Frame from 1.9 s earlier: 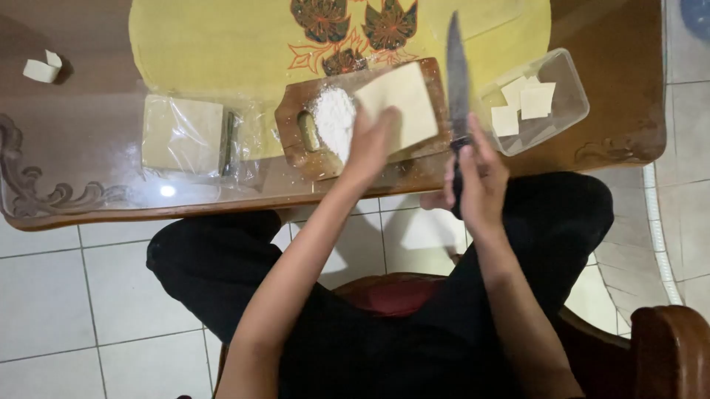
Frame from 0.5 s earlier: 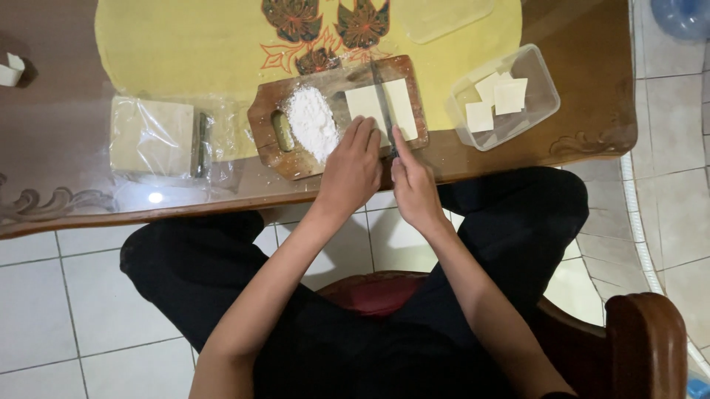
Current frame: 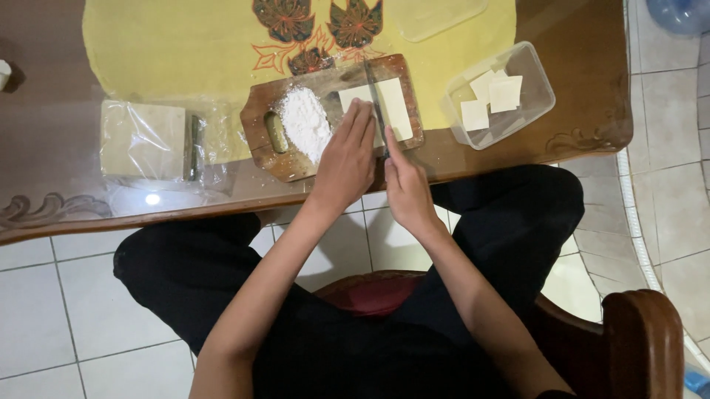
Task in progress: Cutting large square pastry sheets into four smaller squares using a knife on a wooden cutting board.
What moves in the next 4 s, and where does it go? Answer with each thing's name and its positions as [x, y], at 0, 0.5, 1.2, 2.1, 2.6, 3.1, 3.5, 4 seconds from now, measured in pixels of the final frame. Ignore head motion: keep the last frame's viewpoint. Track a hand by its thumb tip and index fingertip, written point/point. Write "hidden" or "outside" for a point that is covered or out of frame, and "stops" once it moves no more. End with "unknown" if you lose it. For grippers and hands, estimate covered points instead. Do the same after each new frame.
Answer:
kitchen knife with black handle: [378, 113] [378, 114] [381, 120] [382, 123] [385, 140] [384, 136] [386, 141] [383, 129]
left hand: [373, 152]/[375, 118] [375, 153]/[374, 114] [375, 152]/[374, 113] [376, 151]/[374, 116] [376, 155]/[372, 128] [376, 156]/[374, 130] stops
right hand: [391, 164]/[385, 127] [393, 163]/[385, 128] [396, 173]/[389, 138] [399, 171]/[391, 136] [399, 193]/[393, 156] [400, 187]/[393, 153] [402, 196]/[395, 159] [399, 180]/[393, 147]

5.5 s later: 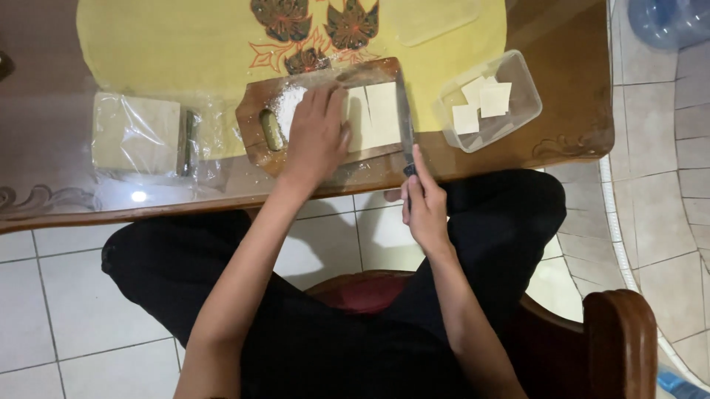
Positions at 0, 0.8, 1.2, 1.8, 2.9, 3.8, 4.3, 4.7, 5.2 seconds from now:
pale square pastry sheet: [369, 117] [372, 117] [373, 117] [381, 123] [385, 112] [384, 115] [383, 119] stops
left hand: [347, 125]/[345, 93] [359, 117]/[347, 86] [356, 117]/[348, 98] [350, 138]/[364, 101] [388, 136]/[376, 84] [389, 140]/[377, 84] [392, 137]/[378, 79] [391, 134]/[378, 69] [391, 130]/[381, 73]

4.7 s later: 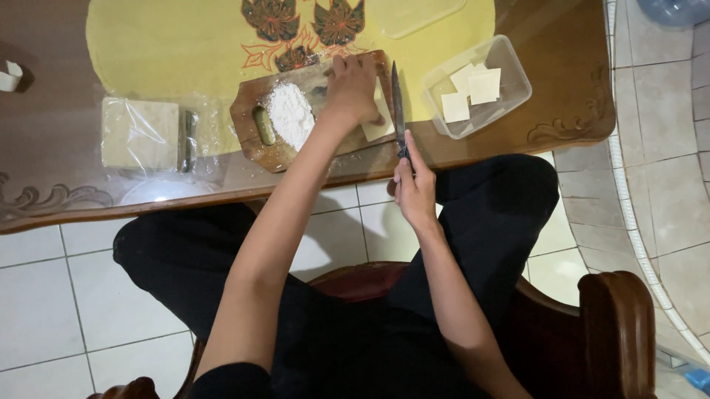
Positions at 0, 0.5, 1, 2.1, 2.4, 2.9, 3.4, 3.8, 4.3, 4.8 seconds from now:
kitchen knife with black handle: [399, 122] [399, 121] [399, 122] [394, 120] [392, 120] [391, 118] [391, 117] [393, 116] [374, 119] [364, 121]
pale square pastry sheet: [374, 110] [374, 113] [373, 116] [355, 110] stops
left hand: [383, 124]/[367, 62] [382, 120]/[370, 65] [380, 123]/[383, 101] [340, 129]/[340, 105] [343, 127]/[338, 102] [345, 126]/[337, 108] [342, 127]/[336, 110] [341, 125]/[335, 110] [348, 133]/[353, 119] [351, 142]/[354, 120]
right hand: [405, 162]/[410, 132] [404, 160]/[409, 131] [404, 159]/[410, 131] [401, 158]/[404, 129] [400, 157]/[402, 127] [398, 154]/[400, 123] [398, 152]/[399, 122] [399, 151]/[402, 122] [385, 163]/[383, 133] [375, 167]/[372, 138]

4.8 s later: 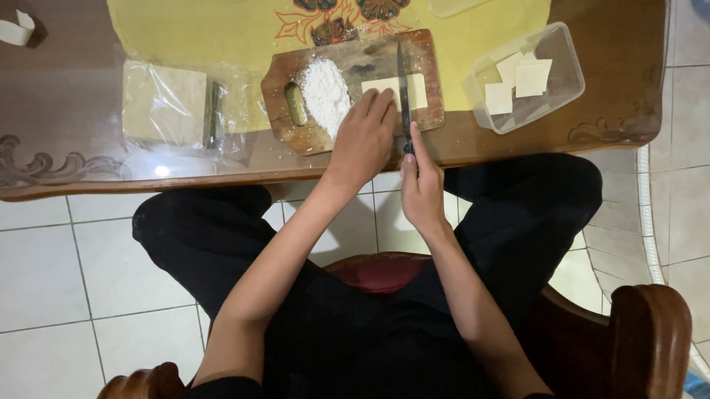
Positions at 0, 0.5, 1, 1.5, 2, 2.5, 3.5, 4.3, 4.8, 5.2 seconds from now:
kitchen knife with black handle: [405, 107] [401, 106] [402, 111] [402, 105] [403, 103] [401, 96] [414, 140] [441, 137] [441, 135] [434, 134]
pale square pastry sheet: [394, 94] [395, 93] [395, 93] [396, 94] [396, 94] [396, 93] [398, 96] [408, 97] [419, 93] [417, 94]
left hand: [387, 128]/[392, 106] [389, 131]/[393, 110] [389, 136]/[391, 109] [389, 130]/[392, 112] [390, 132]/[392, 110] [389, 136]/[392, 110] [389, 130]/[394, 107] [388, 109]/[399, 80] [419, 115]/[424, 60] [420, 115]/[429, 62]
right hand: [412, 158]/[412, 127] [410, 160]/[409, 124] [411, 166]/[411, 130] [412, 157]/[408, 122] [416, 154]/[411, 121] [412, 146]/[408, 112] [431, 194]/[427, 163] [446, 181]/[447, 152] [446, 181]/[446, 153] [444, 181]/[441, 152]

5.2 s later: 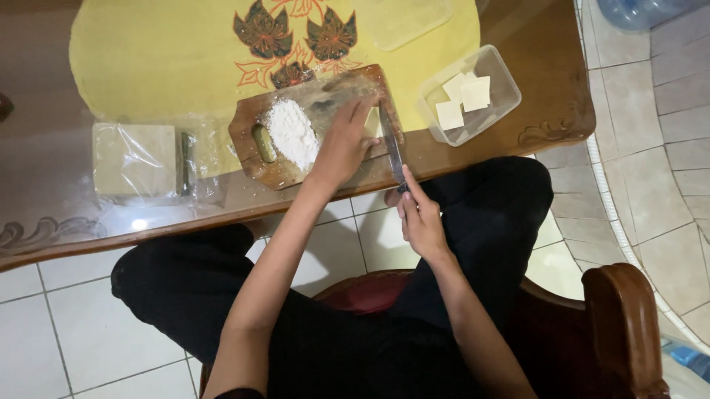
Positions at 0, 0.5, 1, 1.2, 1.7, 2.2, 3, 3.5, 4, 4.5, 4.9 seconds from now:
kitchen knife with black handle: [394, 155] [378, 145] [392, 140] [392, 140] [390, 139] [373, 148] [404, 135] [556, 82] [531, 91] [408, 94] [367, 99]
pale square pastry sheet: [372, 122] [364, 123] [356, 123] [357, 124] [362, 132] [364, 137] [385, 164] [494, 97] [462, 93] stops
left hand: [378, 140]/[377, 93] [374, 138]/[369, 99] [357, 146]/[353, 101] [358, 144]/[349, 102] [362, 138]/[364, 112] [357, 140]/[374, 121] [387, 163]/[387, 159] [342, 138]/[344, 127] [243, 111]/[237, 97] [172, 156]/[158, 118] [149, 150]/[167, 138]
right hand: [410, 196]/[403, 170] [395, 187]/[388, 157] [405, 183]/[401, 155] [404, 183]/[401, 154] [402, 183]/[400, 156] [388, 196]/[384, 167] [383, 180]/[413, 140] [506, 105]/[578, 70] [500, 109]/[548, 93] [400, 127]/[417, 96] [378, 141]/[379, 107]

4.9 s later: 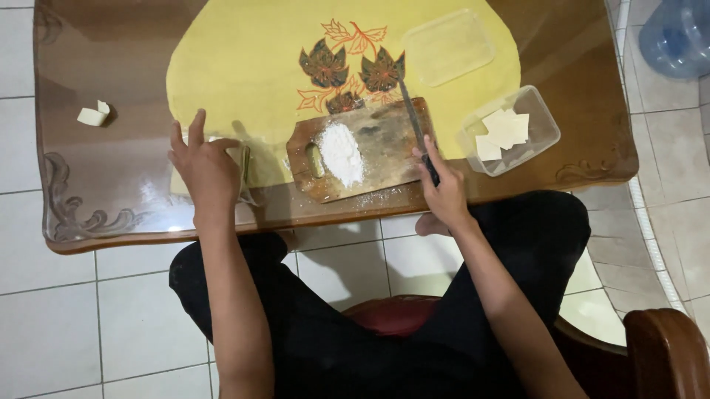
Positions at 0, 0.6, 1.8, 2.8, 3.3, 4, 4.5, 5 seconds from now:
kitchen knife with black handle: [416, 127] [418, 125] [418, 131] [416, 134] [410, 138] [357, 159] [373, 138] [344, 145]
pale square pastry sheet: hidden [203, 161] [279, 142] [340, 137] [343, 147] [361, 145] [360, 147] [347, 145]
left hand: [221, 158]/[237, 149] [230, 163]/[231, 150] [256, 135]/[258, 129] [318, 131]/[338, 107] [333, 156]/[347, 100] [365, 172]/[370, 139] [368, 168]/[369, 139] [356, 159]/[362, 130]
right hand: [422, 166]/[427, 135] [423, 167]/[428, 135] [423, 167]/[428, 135] [423, 169]/[425, 140] [418, 172]/[418, 144] [380, 197]/[365, 170] [398, 181]/[385, 156] [375, 189]/[359, 164]

